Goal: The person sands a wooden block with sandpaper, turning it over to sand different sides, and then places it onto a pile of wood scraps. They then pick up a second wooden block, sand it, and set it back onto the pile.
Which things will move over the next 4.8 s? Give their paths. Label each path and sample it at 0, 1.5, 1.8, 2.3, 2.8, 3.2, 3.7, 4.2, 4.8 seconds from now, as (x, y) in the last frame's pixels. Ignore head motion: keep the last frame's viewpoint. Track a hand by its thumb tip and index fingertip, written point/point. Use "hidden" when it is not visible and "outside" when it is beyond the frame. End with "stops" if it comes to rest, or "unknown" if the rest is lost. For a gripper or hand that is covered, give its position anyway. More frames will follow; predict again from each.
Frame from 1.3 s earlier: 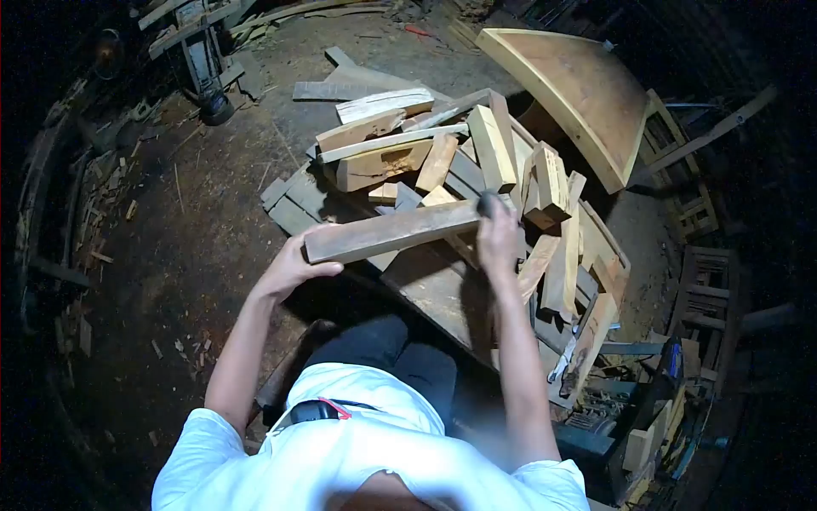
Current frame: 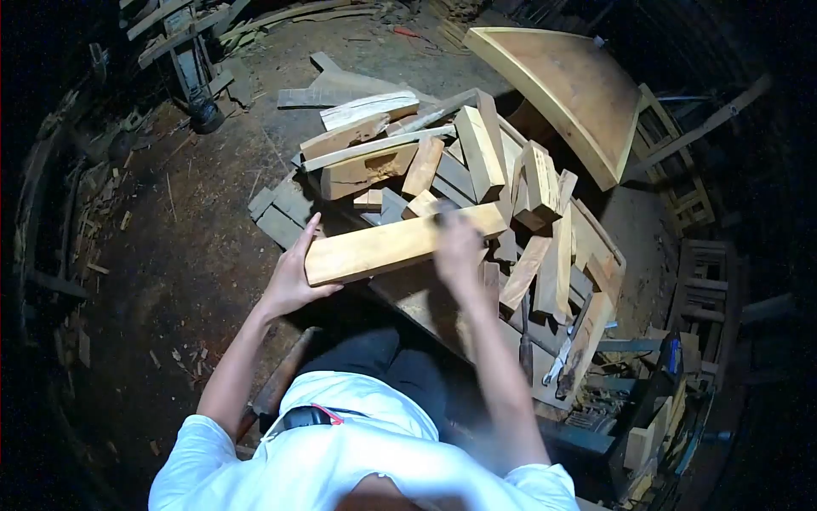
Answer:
long rectangular wooden block: (406, 243) (404, 251) (400, 249) (401, 259) (403, 252) stops
dark folded sandpaper: (446, 215) (474, 231) (521, 224) (410, 247) (409, 250) (403, 250) (424, 247) (404, 255) (434, 244)
left hand: (339, 286)/(319, 210) (332, 300)/(324, 253) (327, 295)/(319, 260) (306, 256)/(322, 255) (330, 283)/(324, 252) stops
right hand: (444, 226)/(440, 208) (472, 244)/(473, 221) (513, 230)/(517, 219) (417, 266)/(411, 237) (425, 270)/(421, 240) (406, 272)/(404, 242) (431, 270)/(423, 248) (410, 279)/(398, 250) (442, 262)/(436, 237)

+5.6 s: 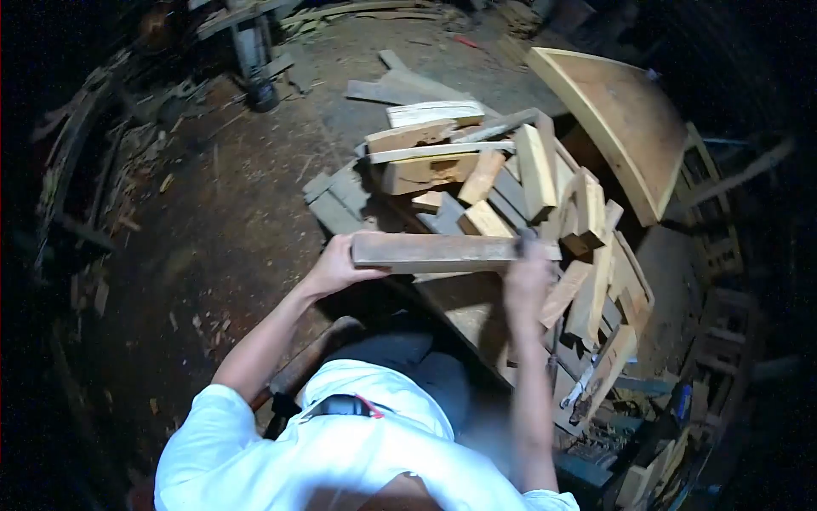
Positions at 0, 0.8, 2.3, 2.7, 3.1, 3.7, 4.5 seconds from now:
dark folded sandpaper: (529, 244) (376, 265) (432, 238) (506, 226) (470, 225) (496, 226) (462, 235)
left hand: (384, 274)/(383, 241) (374, 266)/(378, 248) (373, 233)/(365, 213) (394, 268)/(376, 211) (389, 269)/(367, 224) (390, 275)/(368, 217) (378, 280)/(373, 232)
right hand: (524, 259)/(522, 236) (371, 288)/(366, 267) (431, 259)/(424, 236) (503, 235)/(502, 220) (469, 235)/(466, 218) (496, 237)/(492, 220) (466, 249)/(470, 227)

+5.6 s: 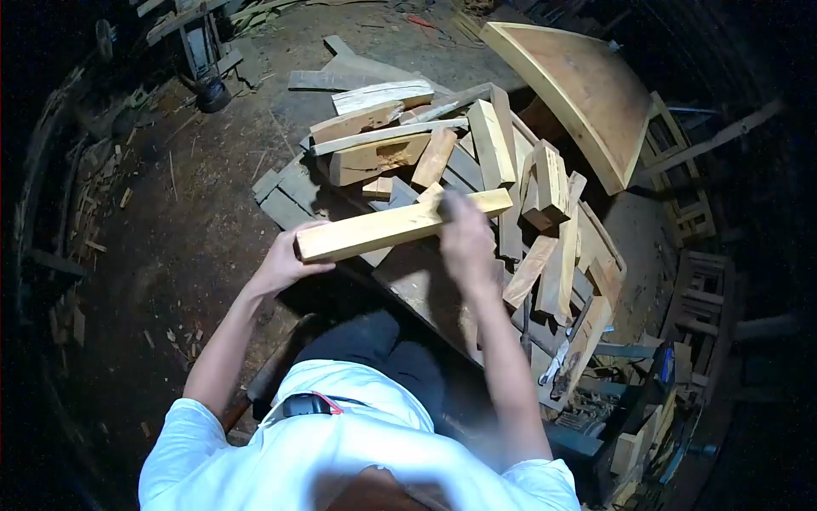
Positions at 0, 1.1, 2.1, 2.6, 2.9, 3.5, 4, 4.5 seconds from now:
long rectangular wooden block: (405, 225) (403, 226) (410, 243) (410, 243) (409, 239) stops
dark folded sandpaper: (452, 206) (421, 211) (521, 212) (426, 233) (450, 228) (435, 231) (480, 228) (506, 217)
left hand: (332, 270)/(330, 229) (331, 269)/(328, 233) (325, 235)/(337, 238) (314, 226)/(327, 229) (315, 220)/(328, 220) (312, 218)/(333, 221) (307, 231)/(328, 230) (344, 269)/(330, 218)
right hand: (454, 221)/(449, 193) (429, 230)/(419, 202) (514, 221)/(523, 206) (431, 245)/(425, 224) (452, 238)/(449, 216) (438, 245)/(433, 220) (476, 242)/(478, 221) (499, 226)/(507, 211)

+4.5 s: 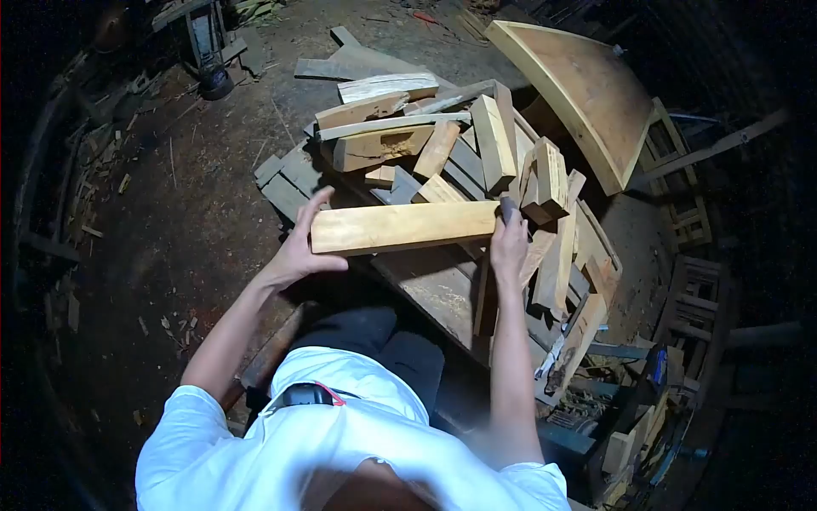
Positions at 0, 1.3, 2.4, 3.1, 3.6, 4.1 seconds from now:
long rectangular wooden block: (406, 227) (412, 205) (411, 209) stops
dark folded sandpaper: (507, 210) (473, 196) (420, 206) (507, 189) (518, 189) (510, 185)
left hand: (346, 252)/(334, 201) (343, 235)/(342, 201) (337, 242)/(340, 206) stops
right hand: (499, 218)/(508, 203) (468, 202)/(474, 181) (420, 229)/(418, 197) (503, 203)/(508, 191) (512, 200)/(516, 193) (505, 199)/(507, 187)

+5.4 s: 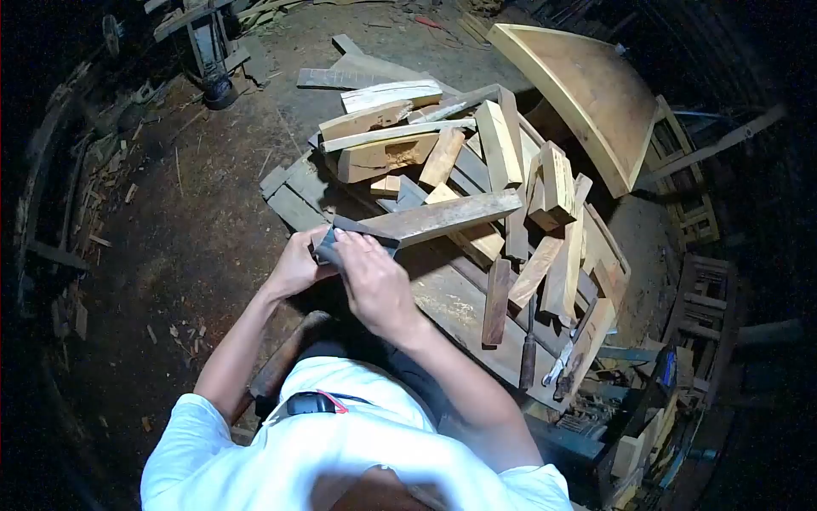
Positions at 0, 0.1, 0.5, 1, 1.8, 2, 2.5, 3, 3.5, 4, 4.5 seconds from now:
dark folded sandpaper: (350, 243) (405, 221) (527, 210) (423, 222) (477, 222) (503, 221) (500, 226) (367, 229) (425, 229) (521, 225) (519, 213)
left hand: (344, 270)/(348, 234) (345, 270)/(347, 232) (342, 220)/(344, 212) (330, 214)/(339, 212) (324, 216)/(335, 212) (306, 207)/(332, 214) (302, 218)/(331, 217) (308, 225)/(334, 218) (346, 241)/(328, 206) (367, 236)/(346, 202) (364, 250)/(345, 211)
right hand: (356, 261)/(344, 243) (409, 238)/(399, 217) (521, 216)/(525, 204) (419, 241)/(420, 214) (471, 233)/(474, 212) (491, 226)/(496, 213) (491, 233)/(498, 212) (371, 253)/(361, 225) (414, 252)/(419, 220) (516, 232)/(521, 222) (506, 221)/(515, 205)

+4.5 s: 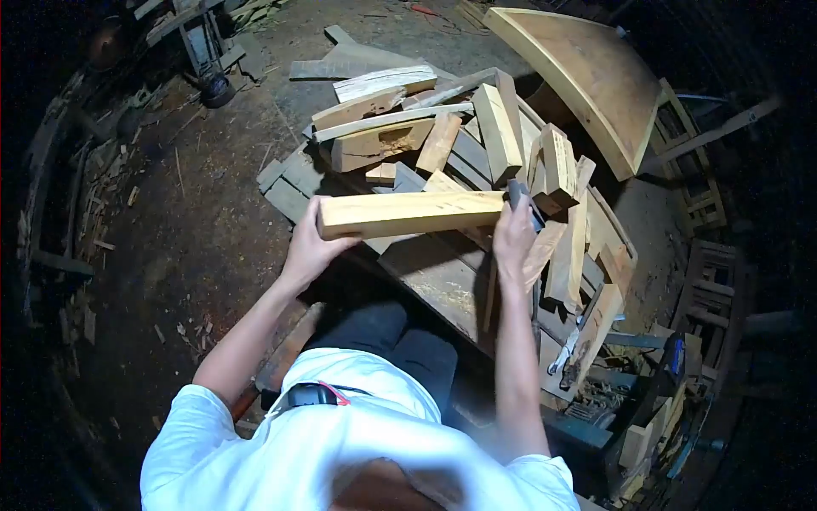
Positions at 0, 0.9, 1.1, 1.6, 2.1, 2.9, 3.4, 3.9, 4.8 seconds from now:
dark folded sandpaper: (518, 197) (370, 217) (504, 192) (481, 191) (492, 199) (399, 214) (425, 207) (410, 207) (481, 188)
left hand: (358, 239)/(337, 200) (362, 236)/(342, 210) (363, 237)/(342, 210) (364, 238)/(341, 211) (358, 240)/(338, 213) (335, 216)/(345, 222) (333, 207)/(340, 209) (312, 196)/(343, 204) (312, 218)/(345, 215)
right hand: (505, 205)/(514, 189) (376, 239)/(362, 210) (504, 203)/(499, 188) (477, 209)/(473, 190) (486, 210)/(491, 194) (400, 238)/(392, 208) (417, 229)/(420, 200) (409, 227)/(407, 198) (475, 196)/(475, 179)

